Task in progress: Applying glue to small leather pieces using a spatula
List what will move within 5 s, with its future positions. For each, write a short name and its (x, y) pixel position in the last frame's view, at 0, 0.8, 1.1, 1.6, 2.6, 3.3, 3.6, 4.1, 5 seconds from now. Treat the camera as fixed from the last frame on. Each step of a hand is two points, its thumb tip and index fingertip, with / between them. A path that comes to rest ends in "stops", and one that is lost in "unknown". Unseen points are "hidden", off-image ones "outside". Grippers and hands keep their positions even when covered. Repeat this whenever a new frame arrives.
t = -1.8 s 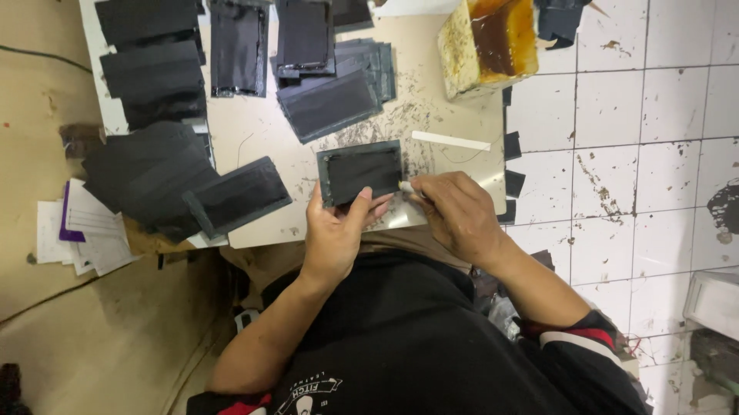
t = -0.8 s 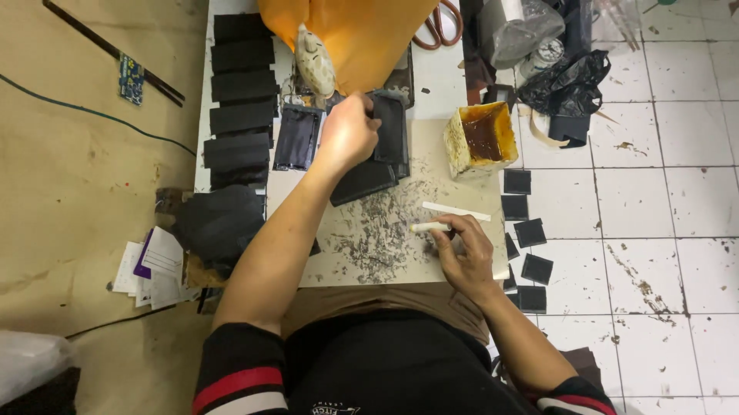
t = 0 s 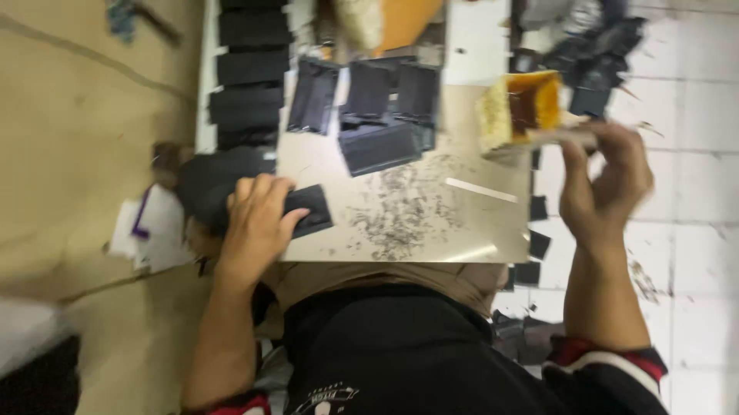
white glue spatula: (560, 137) (529, 110) (537, 146) (431, 183) (416, 209) (564, 107) (536, 104) (536, 141) (429, 172)
black rectangular leather piece: (298, 213) (298, 225) (323, 235) (376, 216) (377, 214) (396, 216) (397, 214) (391, 206) (393, 207)
left hand: (306, 213)/(293, 189) (295, 210)/(289, 212) (327, 218)/(335, 210) (391, 208)/(386, 192) (390, 207)/(382, 195) (385, 203)/(379, 199) (383, 200)/(374, 175) (377, 195)/(367, 171) (382, 197)/(371, 169)
right hand: (573, 136)/(585, 133) (529, 107)/(531, 101) (533, 151)/(533, 141) (428, 184)/(431, 169) (419, 210)/(417, 198) (567, 111)/(569, 102) (535, 99)/(537, 105) (523, 141)/(528, 138) (438, 171)/(439, 152)

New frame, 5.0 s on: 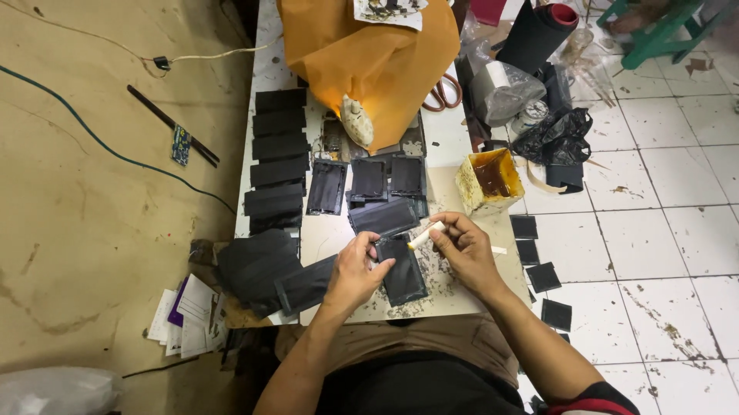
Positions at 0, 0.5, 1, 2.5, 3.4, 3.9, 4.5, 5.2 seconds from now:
white glue spatula: (426, 235) (432, 234) (432, 234) (413, 265) (516, 188) (493, 178) (449, 246) (426, 255)
left hand: (391, 263)/(379, 241) (392, 267)/(380, 243) (392, 267)/(379, 241) (388, 270)/(376, 247) (390, 265)/(369, 248) (386, 270)/(357, 236) stops
right hand: (433, 233)/(431, 219) (441, 229)/(438, 215) (438, 232)/(439, 216) (411, 265)/(405, 254) (518, 186)/(523, 178) (494, 176)/(491, 171) (450, 249)/(447, 232) (428, 256)/(425, 244)

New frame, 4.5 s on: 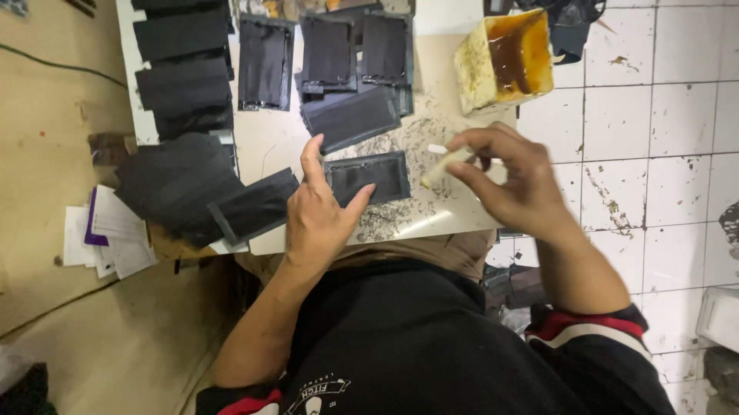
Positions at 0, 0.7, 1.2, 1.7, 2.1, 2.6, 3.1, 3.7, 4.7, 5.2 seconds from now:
white glue spatula: (448, 165) (413, 169) (408, 191) (414, 194) (414, 200) (467, 202) (464, 168) (513, 43) (431, 160) (414, 155)
black rectangular leather piece: (367, 180) (368, 182) (369, 181) (372, 181) (367, 170) (283, 163) (200, 156) stops
black rectangular leather piece: (254, 206) (254, 206) (254, 206) (254, 206) (254, 206) (254, 206) (254, 206) (290, 206) (370, 196) (370, 196)
left hand: (372, 190)/(320, 137) (372, 190)/(321, 138) (368, 191)/(322, 143) (374, 200)/(323, 158) (364, 190)/(323, 162) (271, 188)/(226, 163) (192, 177)/(111, 157) (293, 203)/(285, 168) (379, 198)/(374, 174) (380, 201)/(374, 177)
right hand: (448, 167)/(447, 145) (415, 171)/(413, 155) (411, 193)/(404, 181) (418, 198)/(413, 184) (415, 204)/(412, 198) (476, 202)/(489, 184) (471, 169)/(485, 156) (512, 50)/(511, 37) (435, 162)/(433, 143) (414, 156)/(416, 143)

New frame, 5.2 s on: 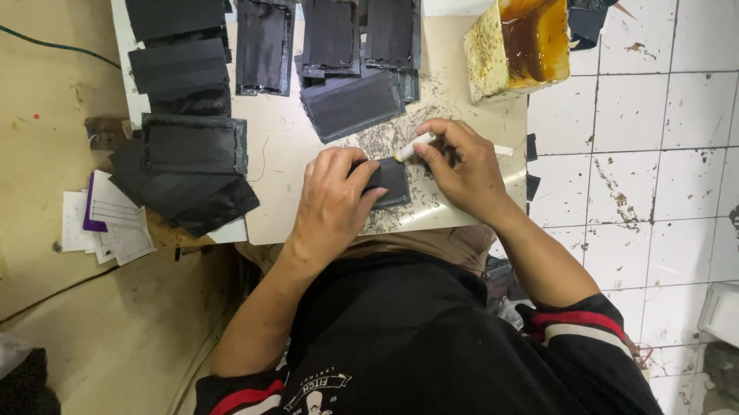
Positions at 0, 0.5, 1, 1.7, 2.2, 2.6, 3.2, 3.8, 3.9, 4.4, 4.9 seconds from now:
white glue spatula: (416, 145) (414, 156) (411, 169) (430, 207) (552, 31) (541, 43) (472, 134) (431, 127) (437, 123) (419, 124) (413, 161)
black rectangular leather piece: (369, 187) (370, 186) (369, 186) (371, 186) (392, 190) (388, 182) stops
left hand: (379, 191)/(374, 167) (379, 192)/(374, 167) (378, 192)/(373, 168) (380, 190)/(370, 163) (376, 172)/(369, 139) (373, 170)/(360, 136) (382, 171)/(362, 136) (382, 174)/(366, 138) (382, 173)/(365, 134) (380, 174)/(363, 138) (379, 177)/(363, 142)
right hand: (416, 146)/(418, 132) (416, 157)/(414, 142) (411, 167)/(408, 154) (443, 206)/(423, 197) (555, 28)/(549, 23) (542, 48)/(545, 21) (478, 134)/(475, 104) (439, 126)/(441, 104) (442, 123)/(442, 100) (417, 123)/(418, 107) (415, 157)/(411, 141)

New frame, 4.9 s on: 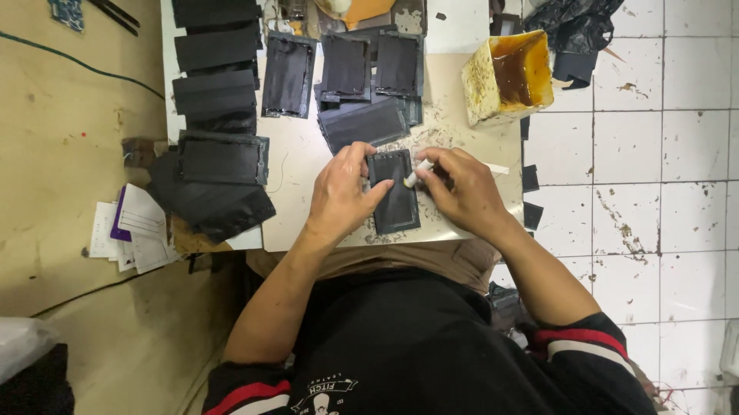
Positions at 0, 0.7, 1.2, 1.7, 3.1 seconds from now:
white glue spatula: (418, 173) (471, 180) (517, 60) (522, 74) (462, 158)
left hand: (387, 189)/(373, 157) (387, 188)/(372, 154) (384, 182)/(356, 147) (383, 188)/(353, 146) (399, 192)/(364, 148)
right hand: (420, 170)/(416, 155) (476, 183)/(472, 164) (512, 71)/(517, 53) (527, 76)/(525, 52) (469, 159)/(471, 138)

